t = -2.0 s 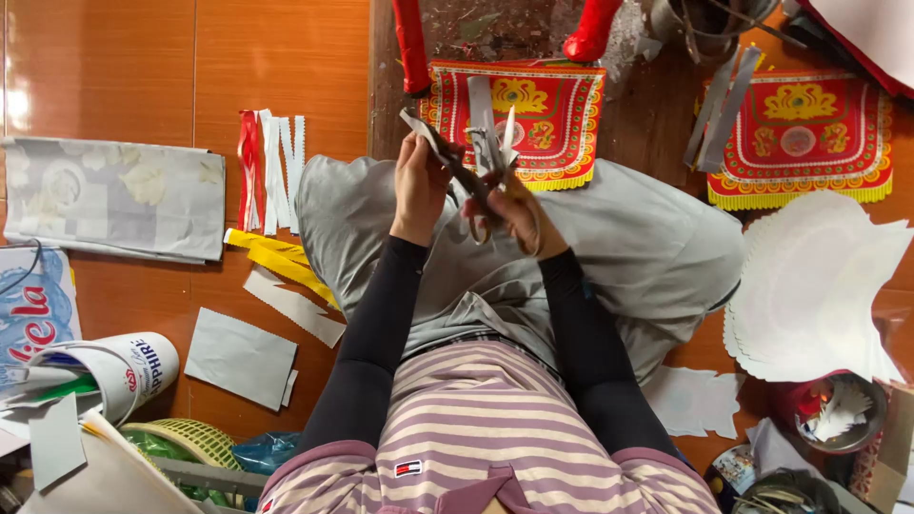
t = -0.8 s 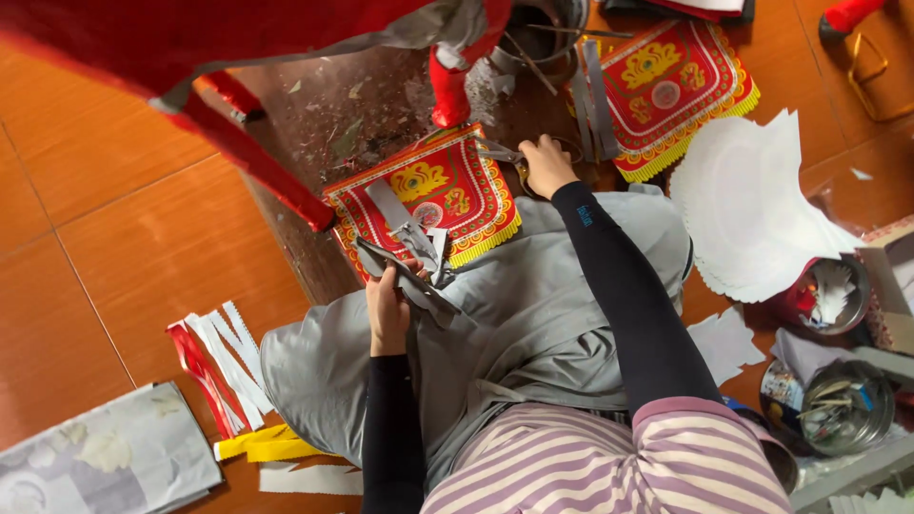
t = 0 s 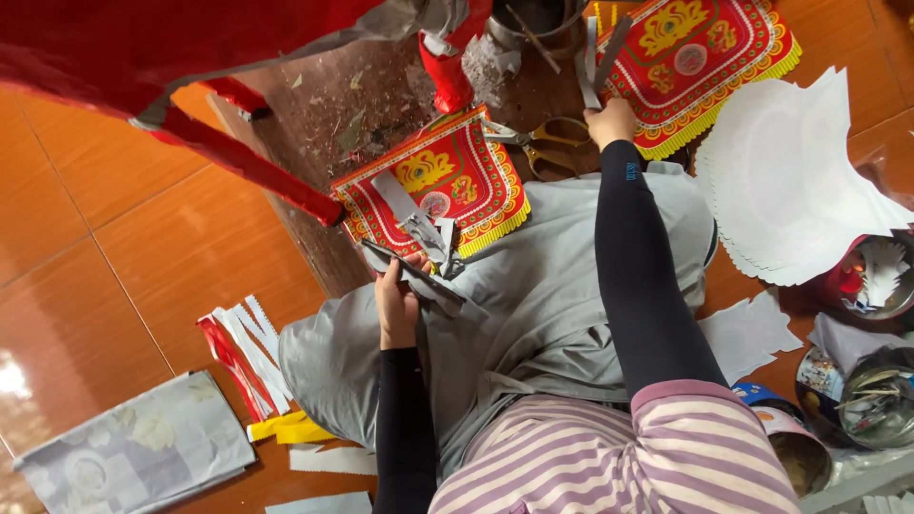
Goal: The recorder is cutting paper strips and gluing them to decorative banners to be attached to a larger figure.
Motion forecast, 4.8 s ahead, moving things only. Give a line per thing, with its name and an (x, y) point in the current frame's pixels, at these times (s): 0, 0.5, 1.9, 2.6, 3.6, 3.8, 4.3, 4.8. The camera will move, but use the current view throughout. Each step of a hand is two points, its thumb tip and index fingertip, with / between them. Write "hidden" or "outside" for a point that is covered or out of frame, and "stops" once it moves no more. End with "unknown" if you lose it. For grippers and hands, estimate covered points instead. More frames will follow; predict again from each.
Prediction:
grey paper strip with notched edge: (414, 276) (410, 281) (408, 283) (406, 282) (528, 140) (523, 105) (528, 123) (528, 123)
red and yellow fringed banner: (690, 60) (682, 68) (809, 131) (795, 135) stops
bunch of narrow grey paper strips: (598, 66) (585, 98) stops
left hand: (391, 258)/(400, 254) (389, 266)/(396, 261) (398, 265)/(403, 260) (394, 271)/(406, 267) (407, 262)/(410, 255) (410, 259)/(411, 250) (414, 258)/(423, 249) (423, 259)/(425, 253)
right hand: (585, 110)/(606, 111) (628, 93)/(655, 98) (815, 145)/(876, 121) (583, 171)/(593, 165) (548, 156)/(550, 150) (537, 151)/(536, 121) (422, 245)/(424, 215) (431, 239)/(428, 228)

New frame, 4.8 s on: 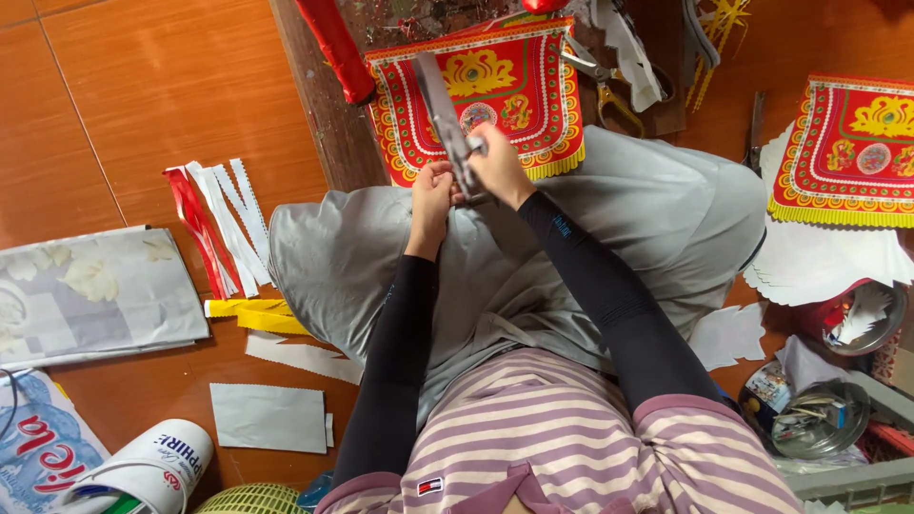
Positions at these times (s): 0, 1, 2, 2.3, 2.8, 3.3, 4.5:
gold-handled scissors: (606, 80) (606, 80) (606, 80) (606, 80) (606, 80) (606, 80) (625, 54)
long folded grey paper strip: (436, 103) (447, 135) (422, 144) (429, 147) (454, 128) (449, 147) (461, 163)
bunch of crumpled grey paper scraps: (464, 154) (617, 54) (719, 54) stops
left hand: (449, 171)/(452, 164) (465, 178)/(467, 168) (446, 167)/(451, 171) (451, 174)/(447, 162) (451, 160)/(453, 156) (428, 155)/(437, 146) (447, 160)/(463, 144)
right hand: (471, 152)/(471, 139) (627, 73)/(643, 68) (471, 147)/(465, 136) (475, 145)/(469, 136) (704, 54)/(711, 36) (502, 115)/(513, 107) (664, 66)/(672, 37)

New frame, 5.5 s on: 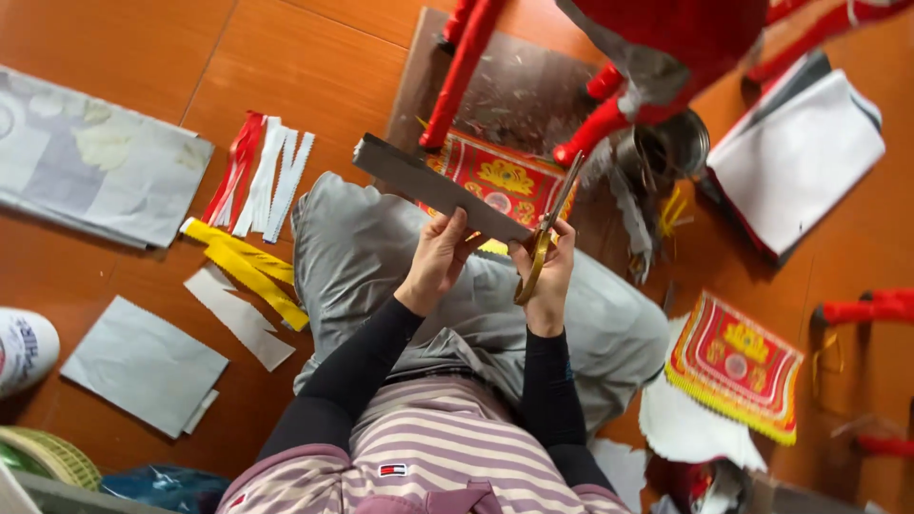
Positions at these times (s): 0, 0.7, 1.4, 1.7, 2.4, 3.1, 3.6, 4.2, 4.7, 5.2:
gold-handled scissors: (546, 231) (478, 244) (480, 235) (481, 228) (475, 233) (468, 243) (462, 245) (469, 249) stops
long folded grey paper strip: (443, 191) (387, 178) (398, 178) (399, 174) (432, 120) (478, 113) (463, 125) (433, 148) (452, 144) (471, 156)
left hand: (458, 211)/(476, 207) (462, 190)/(469, 187) (470, 191)/(473, 189) (475, 192)/(475, 189) (467, 187)/(473, 181) (452, 191)/(443, 149) (451, 201)/(442, 161) (453, 196)/(454, 188) (456, 187)/(459, 188) (456, 196)/(455, 197)
right hand: (509, 244)/(540, 219) (468, 264)/(462, 224) (458, 241)/(459, 231) (463, 243)/(461, 223) (453, 251)/(453, 236) (449, 257)/(449, 253) (449, 253)/(450, 251) (447, 248)/(441, 243) (450, 257)/(447, 253) (451, 256)/(451, 255)

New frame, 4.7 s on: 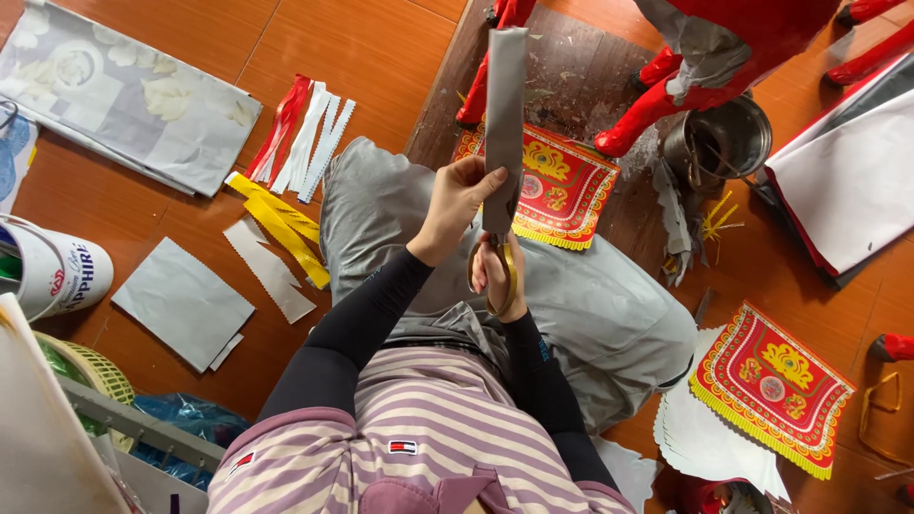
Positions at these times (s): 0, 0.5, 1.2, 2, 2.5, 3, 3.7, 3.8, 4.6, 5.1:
long folded grey paper strip: (504, 128) (521, 143) (520, 161) (507, 190) (503, 180) (500, 194) (506, 221) (503, 222) (483, 217) (481, 218)
left hand: (502, 172)/(504, 173) (500, 181)/(498, 182) (501, 189)/(497, 188) (509, 193)/(507, 196) (503, 184)/(507, 180) (494, 198)/(492, 203) (497, 186)/(497, 184) (493, 185)/(490, 187) (490, 173)/(479, 182) (493, 181)/(480, 193)
right hand: (485, 242)/(482, 239) (485, 242)/(485, 242) (488, 241)/(490, 236) (492, 238)/(483, 232) (518, 229)/(494, 237) (486, 251)/(486, 241) (478, 243)/(476, 234) (480, 246)/(474, 235) stops

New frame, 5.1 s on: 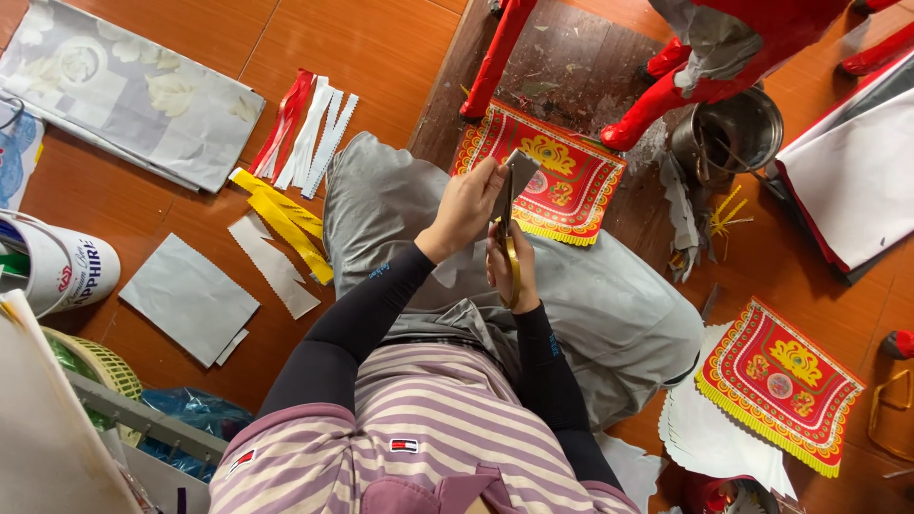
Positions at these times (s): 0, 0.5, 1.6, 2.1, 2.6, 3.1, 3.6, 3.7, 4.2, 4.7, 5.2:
gold-handled scissors: (507, 233) (515, 237) (514, 266) (603, 259) (864, 264) (755, 323) (583, 282) (559, 256) (580, 274) (538, 263) (540, 261)
long folded grey paper strip: (493, 207) (498, 230) (489, 219) (535, 271) (493, 270) (502, 262) (539, 261) (542, 238) (502, 184) (537, 187) (532, 194)
jagged grey paper offcut: hidden (470, 264) hidden hidden (829, 272) (721, 308) stops
left hand: (505, 169)/(491, 181) (514, 193)/(510, 199) (513, 201)/(512, 208) (564, 264)/(561, 269) (508, 230)/(520, 239) (507, 223)/(519, 232) (540, 228)/(555, 240) (539, 206)/(557, 213) (492, 182)/(495, 182) (524, 182)/(527, 177) (538, 209)/(540, 193)
right hand: (488, 239)/(490, 234) (497, 243)/(496, 223) (504, 262)/(509, 250) (579, 265)/(606, 246) (854, 271)/(884, 262) (734, 316)/(762, 328) (576, 274)/(579, 256) (544, 268)/(552, 244) (558, 273)/(569, 255) (521, 268)/(525, 243) (526, 261)/(532, 254)

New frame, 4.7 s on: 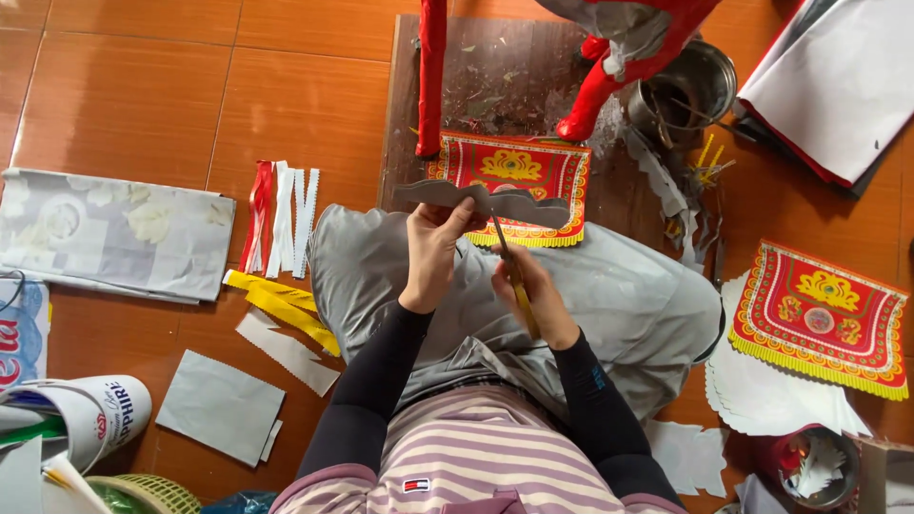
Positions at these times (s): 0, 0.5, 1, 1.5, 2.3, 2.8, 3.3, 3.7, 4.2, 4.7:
gold-handled scissors: (510, 268) (512, 264) (512, 274) (510, 271) (506, 246) (508, 250) (510, 258) (527, 265) (644, 226) (647, 220)
long folded grey paper strip: (481, 201) (478, 210) (475, 212) (478, 205) (534, 210) (502, 199) (499, 213) (512, 221) (485, 213) (510, 234)
left hand: (467, 201)/(469, 195) (488, 222)/(486, 207) (479, 222)/(475, 204) (469, 204)/(468, 192) (494, 203)/(492, 203) (488, 204)/(489, 205) (482, 207)/(483, 207) (494, 221)/(490, 220) (467, 224)/(466, 220) (479, 233)/(481, 222)
right hand: (496, 278)/(492, 253) (499, 269)/(503, 261) (501, 281)/(493, 268) (504, 280)/(501, 271) (487, 252)/(493, 232) (488, 258)/(488, 239) (495, 263)/(493, 256) (515, 269)/(516, 256) (636, 241)/(648, 222) (538, 261)/(555, 241)

